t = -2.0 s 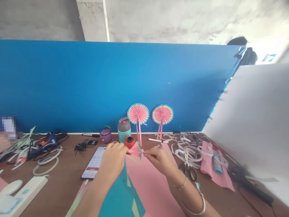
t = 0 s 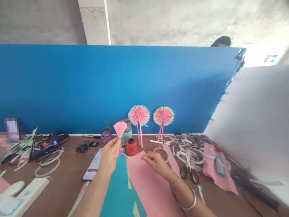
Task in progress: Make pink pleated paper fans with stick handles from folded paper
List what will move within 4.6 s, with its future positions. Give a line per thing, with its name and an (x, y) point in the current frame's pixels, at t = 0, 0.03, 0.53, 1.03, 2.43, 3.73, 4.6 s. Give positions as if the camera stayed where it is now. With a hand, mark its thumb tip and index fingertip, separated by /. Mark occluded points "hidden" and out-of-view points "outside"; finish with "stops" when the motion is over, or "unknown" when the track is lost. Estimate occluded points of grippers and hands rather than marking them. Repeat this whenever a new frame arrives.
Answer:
pink pleated paper bundle: (119, 138) (119, 137) (77, 132) (115, 138) (141, 152) (137, 146) (142, 152)
thin red string: (131, 149) (131, 149) (105, 128) (140, 142) (138, 153) (134, 154) (139, 153)
left hand: (123, 140)/(121, 139) (122, 139)/(121, 138) (82, 134)/(81, 134) (115, 141)/(116, 139) (136, 154)/(137, 155) (131, 150)/(134, 151) (138, 153)/(138, 154)
right hand: (143, 157)/(145, 164) (143, 157)/(144, 163) (129, 123)/(127, 127) (160, 146)/(156, 140) (143, 155)/(148, 163) (140, 156)/(141, 166) (144, 155)/(144, 159)

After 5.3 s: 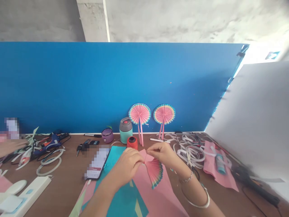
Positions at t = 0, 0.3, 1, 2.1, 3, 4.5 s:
pink pleated paper bundle: (149, 166) (141, 145) (151, 169) (145, 154) (136, 145) (140, 163)
thin red string: (145, 158) (138, 150) (147, 159) (141, 153) (137, 146) (141, 157)
left hand: (141, 160)/(145, 166) (135, 148)/(136, 148) (143, 162)/(146, 165) (141, 154)/(141, 155) (136, 146)/(139, 143) (142, 158)/(141, 166)
right hand: (148, 152)/(148, 158) (141, 154)/(141, 160) (148, 152)/(149, 154) (148, 156)/(148, 158) (143, 149)/(140, 151) (145, 159)/(143, 161)

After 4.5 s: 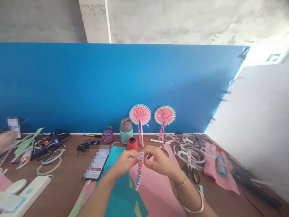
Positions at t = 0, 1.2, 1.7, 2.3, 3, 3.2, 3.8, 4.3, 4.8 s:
pink pleated paper bundle: (140, 164) (142, 160) (140, 155) (140, 161) (141, 160) (143, 161) (145, 160) (145, 162) (143, 156)
thin red string: (141, 158) (142, 157) (140, 153) (139, 152) (143, 154) (145, 157) (145, 156) (145, 156) (143, 155)
left hand: (142, 158)/(142, 167) (141, 158)/(141, 161) (138, 154)/(140, 156) (140, 153)/(139, 155) (140, 155)/(146, 151) (141, 158)/(147, 158) (142, 155)/(144, 158) (143, 156)/(144, 157) (137, 151)/(137, 156)
right hand: (145, 160)/(144, 162) (145, 157)/(142, 159) (144, 153)/(145, 158) (142, 152)/(142, 155) (142, 153)/(144, 159) (144, 158)/(146, 162) (146, 156)/(146, 160) (144, 153)/(144, 158) (149, 154)/(149, 156)

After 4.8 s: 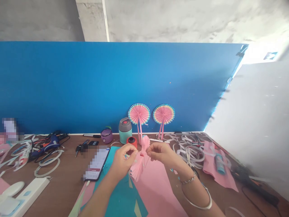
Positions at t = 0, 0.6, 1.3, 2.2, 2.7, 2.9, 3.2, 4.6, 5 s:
left hand: (136, 151)/(137, 156) (137, 150)/(136, 154) (138, 150)/(138, 155) (136, 149)/(136, 154) (136, 149)/(136, 154) (136, 149)/(136, 153) (132, 146)/(134, 147) (140, 154)/(138, 163) (141, 160)/(142, 167)
right hand: (148, 154)/(149, 155) (150, 152)/(149, 155) (144, 148)/(150, 154) (143, 149)/(147, 155) (144, 149)/(146, 154) (143, 152)/(147, 155) (144, 149)/(151, 153) (144, 158)/(145, 163) (145, 158)/(147, 162)

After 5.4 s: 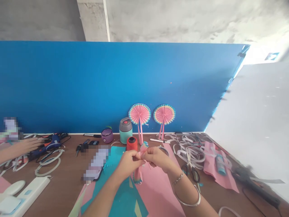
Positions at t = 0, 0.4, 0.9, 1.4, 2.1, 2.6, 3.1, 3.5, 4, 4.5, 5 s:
pink pleated paper bundle: (140, 160) (141, 161) (139, 156) (137, 157) (142, 159) (138, 157) (137, 155) (139, 156) (138, 155) (135, 156) (134, 158)
thin red string: (142, 158) (143, 160) (143, 157) (144, 159) (149, 168) (146, 164) (141, 156) (141, 156) (139, 155) (138, 155) (137, 156)
black-handled scissors: (190, 166) (190, 166) (190, 166) (190, 166) (187, 162) (178, 163) (158, 169) (158, 172) (155, 174) (151, 171) (149, 170)
left hand: (144, 162)/(141, 163) (143, 161)/(138, 162) (139, 153)/(134, 157) (140, 154)/(132, 153) (145, 157)/(143, 148) (141, 153)/(139, 150) (138, 150)/(138, 146) (139, 149)/(139, 147) (139, 148)/(140, 153) (138, 147)/(138, 155) (136, 145)/(134, 158)
right hand: (144, 158)/(146, 162) (144, 158)/(146, 162) (147, 156)/(151, 158) (149, 155)/(146, 157) (192, 169)/(188, 164) (178, 169)/(178, 172) (163, 171)/(157, 173) (162, 176)/(156, 177) (157, 181)/(152, 176) (153, 179)/(147, 170) (154, 179)/(147, 168)

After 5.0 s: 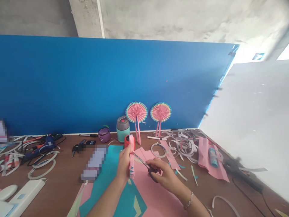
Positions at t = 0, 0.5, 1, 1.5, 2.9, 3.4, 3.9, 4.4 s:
pink pleated paper bundle: (132, 155) (132, 155) (134, 156) (137, 157) (136, 150) (136, 151) (139, 158) (140, 157)
thin red string: (135, 153) (135, 154) (136, 154) (142, 159) (141, 162) (140, 160) (140, 160) (141, 158)
black-handled scissors: (147, 166) (146, 167) (146, 167) (153, 164) (150, 169) (152, 169) (153, 170) (150, 168)
left hand: (134, 142)/(132, 155) (134, 143)/(131, 156) (135, 144)/(133, 156) (140, 148)/(142, 155) (140, 148)/(139, 151) (142, 152)/(139, 156) (141, 157)/(140, 156) (141, 158)/(138, 155)
right hand: (152, 174)/(145, 165) (150, 173)/(143, 166) (146, 175)/(143, 167) (149, 164)/(150, 157) (151, 170)/(146, 173) (153, 170)/(149, 174) (153, 171)/(152, 176) (151, 169)/(149, 173)

